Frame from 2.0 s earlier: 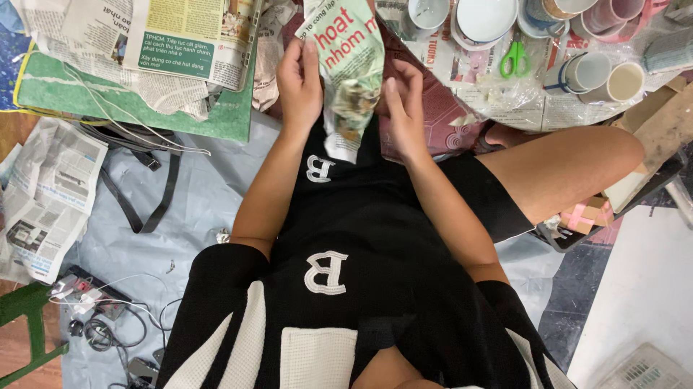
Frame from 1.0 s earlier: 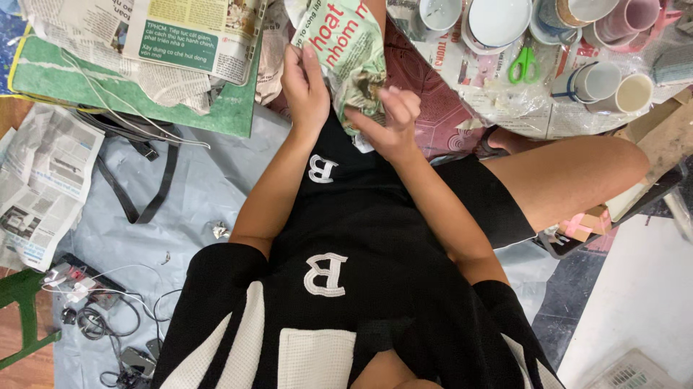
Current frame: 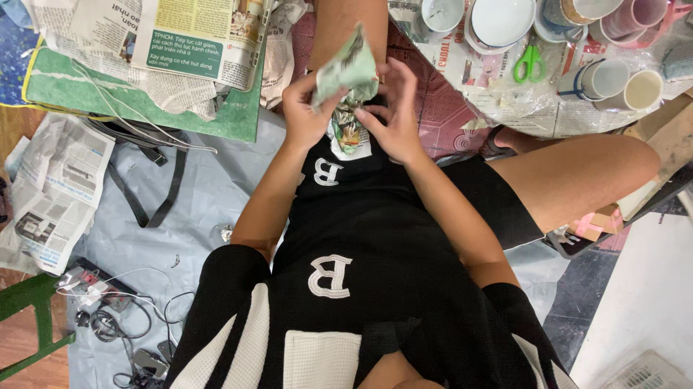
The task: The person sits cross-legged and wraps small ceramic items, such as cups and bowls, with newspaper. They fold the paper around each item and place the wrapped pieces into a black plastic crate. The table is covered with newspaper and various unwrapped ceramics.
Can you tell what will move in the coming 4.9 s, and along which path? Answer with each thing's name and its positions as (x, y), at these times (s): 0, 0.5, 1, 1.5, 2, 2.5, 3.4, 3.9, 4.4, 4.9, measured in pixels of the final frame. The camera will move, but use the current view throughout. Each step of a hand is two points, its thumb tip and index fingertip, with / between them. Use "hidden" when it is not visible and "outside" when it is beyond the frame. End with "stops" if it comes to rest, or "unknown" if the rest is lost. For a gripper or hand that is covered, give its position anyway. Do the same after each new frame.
green newspaper piece with red lettering: (348, 95) (353, 132) (367, 119) (388, 109) (392, 119) (404, 99) outside hidden hidden hidden
left hand: (343, 90)/(337, 84) (353, 126)/(344, 130) (348, 111)/(348, 64) (382, 94)/(381, 80) (390, 120)/(389, 107) (382, 119)/(397, 72) outside unknown
right hand: (362, 117)/(389, 72) (356, 123)/(358, 90) (375, 119)/(385, 86) (393, 113)/(394, 99) (414, 141)/(404, 94) (414, 102)/(419, 73) (409, 35)/outside (383, 42)/outside (393, 46)/outside outside

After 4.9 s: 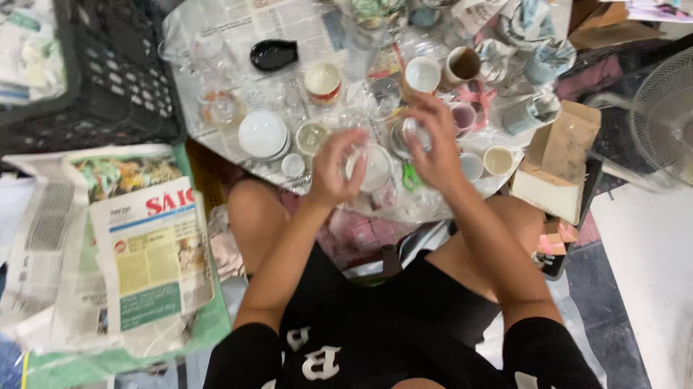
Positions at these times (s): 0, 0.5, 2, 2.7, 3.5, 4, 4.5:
newspaper sheet with blue headlines: (476, 15) (463, 41) (357, 189) (354, 197) (369, 210) (381, 213) (384, 195)
left hand: (362, 158)/(359, 134) (374, 186)/(368, 168) (346, 202)/(334, 168) (338, 200)/(331, 168) (342, 238)/(349, 190) (337, 243)/(350, 197) (323, 247)/(345, 204)
right hand: (408, 134)/(406, 116) (462, 48)/(472, 30) (396, 216)/(382, 189) (391, 195)/(394, 185) (388, 233)/(391, 202) (410, 213)/(429, 208) (431, 187)/(446, 172)

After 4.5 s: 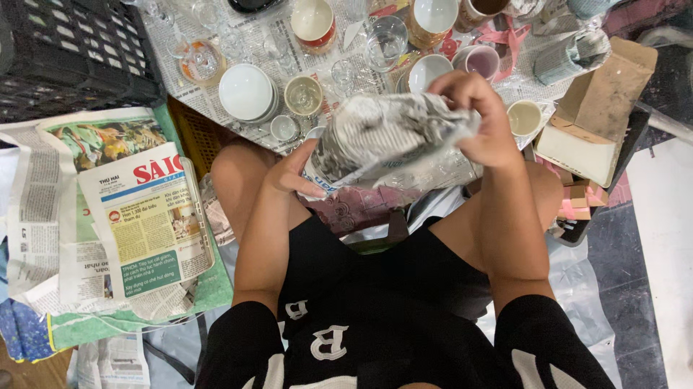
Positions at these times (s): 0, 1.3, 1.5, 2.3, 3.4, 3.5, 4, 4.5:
newspaper sheet with blue headlines: (384, 138) (393, 139) (380, 145) (207, 116) (232, 119) (231, 120) (245, 118) (265, 228)
tall clear ribbed glass: hidden (375, 153) (381, 166) (396, 48) (373, 53) stops
left hand: (317, 194)/(343, 146) (351, 150)/(385, 139) (351, 150)/(385, 138) (214, 102)/(233, 65) (215, 104)/(238, 63) (214, 104)/(238, 63) (203, 114)/(235, 68) (198, 207)/(245, 153)
right hand: (439, 130)/(459, 111) (415, 150)/(417, 131) (425, 173)/(430, 156) (426, 49)/(438, 44) (383, 83)/(384, 73) (383, 84)/(385, 74) (381, 93)/(390, 62) (308, 204)/(296, 183)

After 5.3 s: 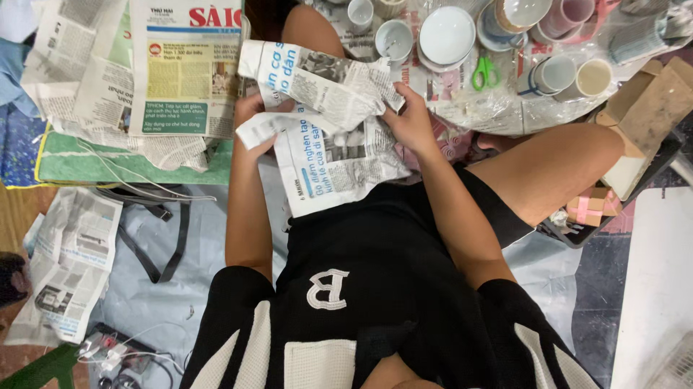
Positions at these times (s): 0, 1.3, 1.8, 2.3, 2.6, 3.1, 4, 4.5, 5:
newspaper sheet with blue headlines: (325, 124) (316, 145) (317, 131) (331, 130) (328, 130) (321, 127) (334, 149) (335, 150) (338, 167)
left hand: (291, 107)/(287, 100) (298, 184)/(310, 166) (317, 177)/(313, 156) (320, 172)/(321, 163) (320, 176)/(324, 163) (319, 177)/(322, 164) (286, 139)/(284, 138) (291, 146)/(285, 137) (293, 163)/(293, 157)
right hand: (375, 110)/(378, 89) (355, 97)/(371, 75) (373, 139)/(366, 107) (379, 120)/(381, 113) (376, 120)/(379, 102) (364, 124)/(367, 116) (371, 174)/(381, 156) (377, 170)/(400, 144) (389, 148)/(387, 141)

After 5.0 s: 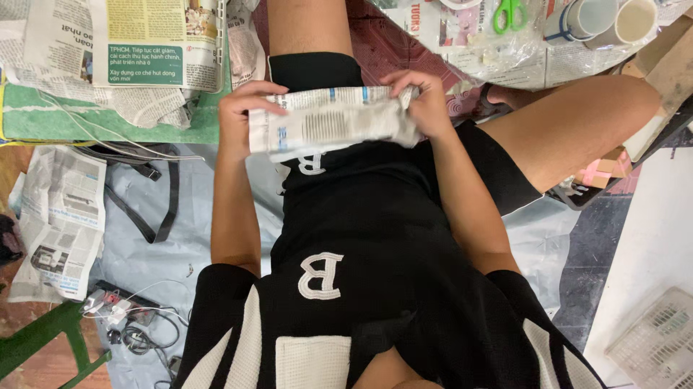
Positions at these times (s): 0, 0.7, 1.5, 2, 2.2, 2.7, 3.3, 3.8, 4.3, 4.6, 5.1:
newspaper sheet with blue headlines: (334, 122) (341, 113) (367, 131) (372, 73) (374, 65) (380, 82) (384, 133) (392, 110) (453, 51) outside outside
left hand: (281, 117)/(281, 109) (323, 117)/(310, 77) (320, 125)/(309, 121) (363, 93)/(358, 86) (372, 84)/(371, 76) (375, 96)/(375, 91) (367, 110)/(375, 113) (361, 77)/(383, 55) outside outside outside
right hand: (391, 102)/(391, 93) (361, 115)/(371, 83) (402, 100)/(405, 88) (389, 94)/(450, 0) (394, 103)/(413, 59) (401, 95)/(399, 85) (413, 99)/(407, 105) (406, 89)/(407, 72) (455, 46)/outside (475, 13)/outside (484, 14)/(478, 9)

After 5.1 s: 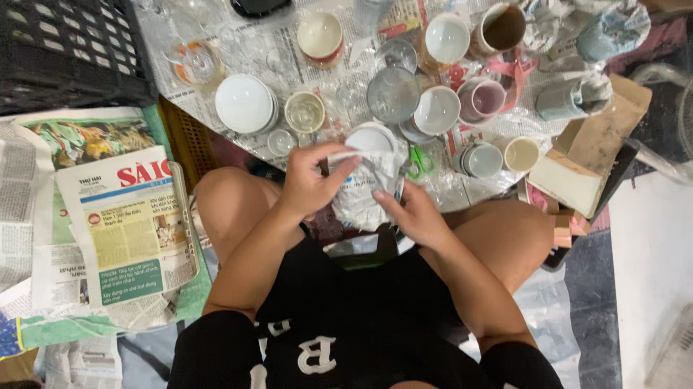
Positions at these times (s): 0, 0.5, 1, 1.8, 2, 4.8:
newspaper sheet with blue headlines: (366, 189) (366, 168) (380, 180) (383, 167) (384, 185) hidden
left hand: (355, 162)/(354, 154) (352, 157)/(347, 138) (368, 164)/(360, 162) (368, 179)/(364, 174) (360, 186)/(367, 175) unknown
right hand: (377, 196)/(375, 186) (384, 186)/(380, 186) (397, 177)/(395, 171) (400, 177)/(394, 175) (394, 181)/(393, 168) (239, 216)/(226, 184)

